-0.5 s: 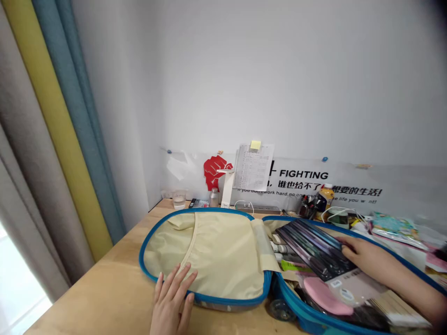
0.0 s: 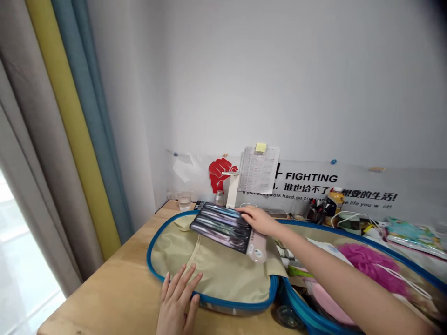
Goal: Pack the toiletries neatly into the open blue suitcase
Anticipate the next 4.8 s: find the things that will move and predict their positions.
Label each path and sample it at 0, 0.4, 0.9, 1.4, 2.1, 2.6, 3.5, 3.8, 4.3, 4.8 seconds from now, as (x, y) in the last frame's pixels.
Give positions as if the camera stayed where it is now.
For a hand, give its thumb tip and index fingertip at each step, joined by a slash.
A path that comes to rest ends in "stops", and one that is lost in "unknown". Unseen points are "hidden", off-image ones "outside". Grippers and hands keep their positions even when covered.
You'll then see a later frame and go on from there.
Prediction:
black toothbrush multipack: (227, 230) (203, 237) (202, 237) (219, 236) stops
white wet wipes pack: (328, 251) (328, 251) (328, 251) (328, 251) hidden hidden (175, 259) (184, 260) stops
magenta bath pouf: (369, 265) (369, 265) (369, 265) (369, 265) (369, 265) (369, 265) (369, 265) (369, 265) (366, 265) (282, 251)
left hand: (192, 291)/(201, 274) (192, 290)/(201, 272) (191, 290)/(201, 271) (189, 289)/(197, 268) stops
right hand: (241, 214)/(236, 211) (210, 225)/(210, 220) (207, 257)/(199, 239) (211, 238)/(206, 218) unknown

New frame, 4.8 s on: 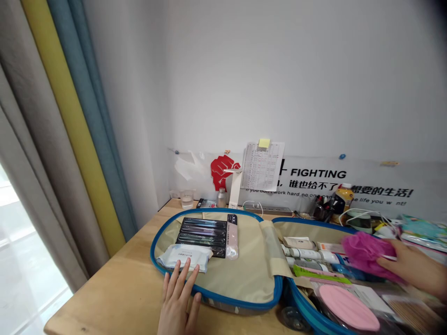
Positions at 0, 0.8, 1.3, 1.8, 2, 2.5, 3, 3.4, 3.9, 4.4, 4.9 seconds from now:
magenta bath pouf: (288, 250) (176, 232) stops
toothpaste tube: (331, 258) (331, 258) (331, 258) (331, 258) (350, 258) (344, 259) (288, 241) (252, 230) (208, 245) (208, 249) (208, 249)

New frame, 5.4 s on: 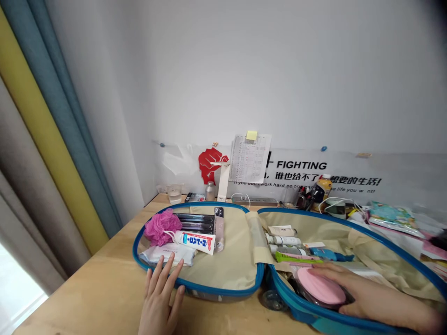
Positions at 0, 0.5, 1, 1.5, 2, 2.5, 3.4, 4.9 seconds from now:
pink oval sponge: (321, 286) (314, 258) (205, 262) (200, 263) (208, 258) stops
green and pink toothbrushes: (295, 258) (295, 258) (295, 258) (295, 258) (294, 258) (294, 258) (294, 255) (198, 226)
right hand: (343, 305)/(307, 272) (321, 254)/(314, 253) (211, 272)/(210, 264) (206, 272)/(204, 272) (232, 238)/(228, 230) (317, 266)/(302, 261) (310, 260)/(308, 261) (205, 224)/(207, 219)

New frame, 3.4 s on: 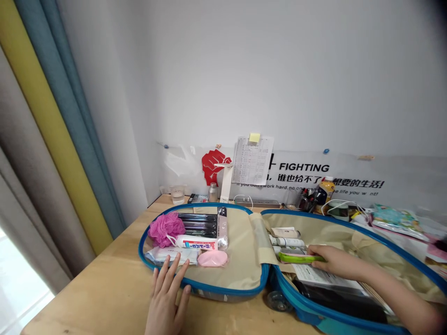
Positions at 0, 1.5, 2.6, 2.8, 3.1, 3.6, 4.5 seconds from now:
green and pink toothbrushes: (299, 257) (203, 227) (203, 229) (202, 227) (200, 229) (201, 231) (197, 234)
right hand: (315, 262)/(312, 263) (209, 224)/(211, 220) (214, 232)/(217, 226) (212, 229)/(214, 222) (209, 230)/(210, 223) (209, 231)/(211, 224) (201, 233)/(203, 230)

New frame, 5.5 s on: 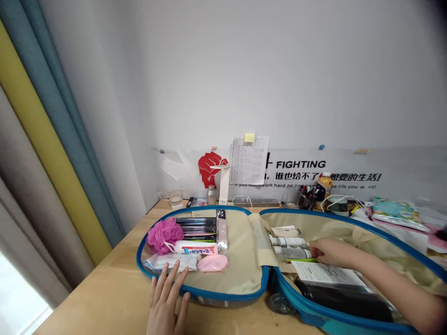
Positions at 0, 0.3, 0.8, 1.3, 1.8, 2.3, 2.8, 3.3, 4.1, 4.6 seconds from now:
green toothbrush: (302, 260) (301, 253) (225, 220) (194, 230) (198, 233) stops
clear bottle with white label: (325, 274) (325, 274) (325, 274) (325, 274) (325, 274) (325, 274) (314, 253) (308, 241) (184, 214) (181, 216)
right hand: (322, 258)/(317, 261) (312, 243)/(324, 249) (240, 217)/(241, 218) (204, 238)/(205, 229) (206, 231)/(205, 223) (297, 247)/(287, 241) unknown

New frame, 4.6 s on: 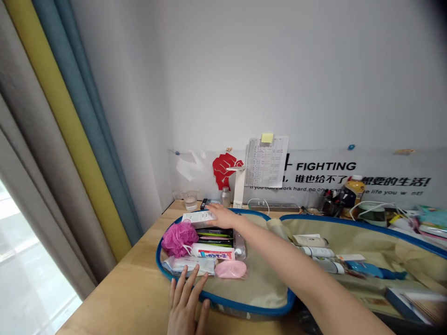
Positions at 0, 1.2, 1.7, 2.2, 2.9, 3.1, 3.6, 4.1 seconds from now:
black cylindrical bottle: (396, 330) (396, 330) (396, 330) (396, 330) (361, 280) (349, 264) (204, 278) (220, 285)
left hand: (199, 295)/(205, 273) (202, 296)/(207, 272) (202, 296)/(208, 273) (201, 296)/(207, 273) (201, 296)/(206, 273) (201, 296)/(205, 272) (203, 300)/(197, 282) (212, 281)/(215, 263)
right hand: (208, 219)/(206, 209) (343, 253)/(340, 247) (355, 258)/(356, 254) (345, 251)/(344, 247) unknown

